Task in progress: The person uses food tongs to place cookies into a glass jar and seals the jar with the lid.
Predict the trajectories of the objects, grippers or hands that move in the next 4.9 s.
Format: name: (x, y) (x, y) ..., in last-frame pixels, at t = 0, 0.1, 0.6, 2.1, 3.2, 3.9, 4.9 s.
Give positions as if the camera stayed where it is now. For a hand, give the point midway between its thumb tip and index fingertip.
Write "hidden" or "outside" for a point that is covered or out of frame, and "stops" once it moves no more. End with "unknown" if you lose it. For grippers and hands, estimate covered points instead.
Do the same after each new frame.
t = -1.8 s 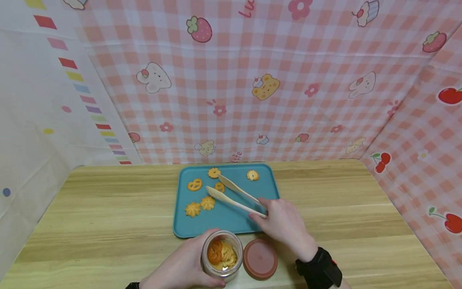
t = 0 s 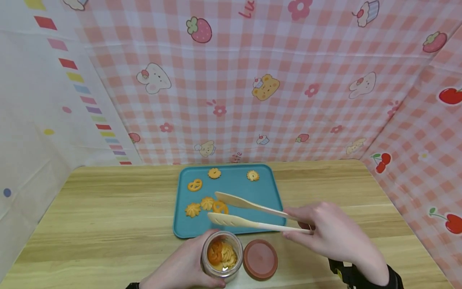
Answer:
cream food tongs: (261, 217) (263, 221) (267, 240) (268, 237) (276, 189) stops
pretzel-shaped cookie: (220, 208) (220, 214) (220, 238) (220, 257) stops
right hand: (277, 221) (279, 226) (286, 242) (286, 237) (285, 200) (283, 196) (281, 199)

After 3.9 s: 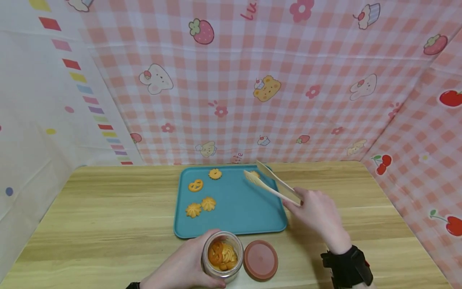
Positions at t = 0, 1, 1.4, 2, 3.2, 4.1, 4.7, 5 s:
cream food tongs: (276, 186) (274, 188) (274, 188) (273, 190) (269, 220) (270, 243) (268, 234) (266, 234)
pale round scalloped cookie: (254, 176) (254, 176) (254, 176) (247, 180) (223, 214) (223, 246) (221, 259) (221, 259)
right hand: (283, 197) (282, 200) (282, 199) (282, 198) (284, 225) (288, 243) (284, 235) (282, 233)

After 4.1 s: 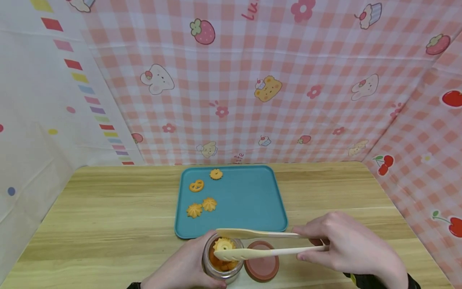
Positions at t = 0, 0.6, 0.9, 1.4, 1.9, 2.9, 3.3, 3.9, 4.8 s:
cream food tongs: (271, 243) (269, 235) (267, 234) (265, 210) (252, 204) (237, 210) stops
pale round scalloped cookie: (224, 246) (222, 259) stops
right hand: (289, 243) (285, 236) (283, 234) (278, 216) (266, 212) (252, 220) stops

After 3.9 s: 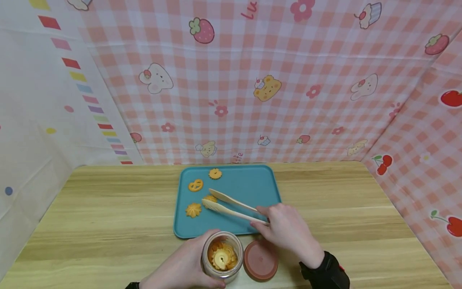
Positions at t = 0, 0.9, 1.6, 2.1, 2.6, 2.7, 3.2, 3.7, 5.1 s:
cream food tongs: (238, 209) (237, 208) (248, 207) (263, 217) (269, 234) (269, 236) (269, 242) (265, 223) (235, 208)
golden flower-shaped cookie: (209, 201) (211, 200) (215, 199) (219, 210) (221, 232) (221, 236) (222, 244) (222, 256) (222, 256)
right hand: (252, 217) (252, 218) (261, 214) (279, 222) (288, 239) (288, 241) (287, 243) (282, 228) (251, 217)

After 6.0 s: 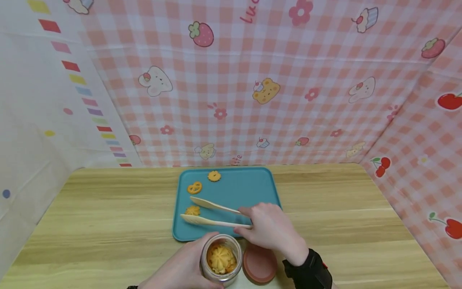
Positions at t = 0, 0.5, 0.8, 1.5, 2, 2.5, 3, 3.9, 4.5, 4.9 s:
cream food tongs: (219, 216) (219, 216) (219, 216) (231, 218) (233, 219) (244, 214) (260, 217) (267, 239) (260, 221) (253, 207)
golden flower-shaped cookie: (193, 212) (193, 211) (193, 211) (206, 215) (208, 217) (214, 210) (219, 211) (220, 240) (216, 260) (216, 260)
right hand: (234, 219) (234, 220) (234, 220) (248, 223) (250, 225) (261, 221) (277, 225) (285, 238) (277, 225) (267, 214)

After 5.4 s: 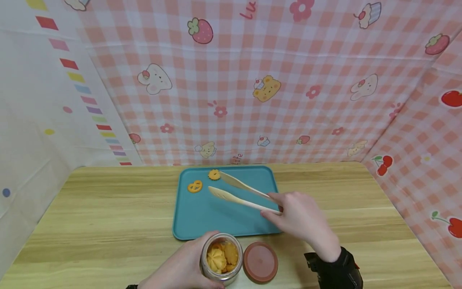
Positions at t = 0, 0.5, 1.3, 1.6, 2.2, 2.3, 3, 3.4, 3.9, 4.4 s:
cream food tongs: (248, 196) (243, 191) (234, 186) (234, 186) (237, 185) (239, 184) (252, 192) (263, 208) (270, 229) (272, 235)
golden round scalloped cookie: (214, 174) (214, 174) (214, 174) (215, 174) (218, 173) (217, 173) (217, 181) (221, 201) (221, 229) (223, 237)
right hand: (261, 206) (257, 202) (246, 197) (246, 197) (249, 195) (251, 195) (266, 202) (279, 214) (289, 229) (290, 233)

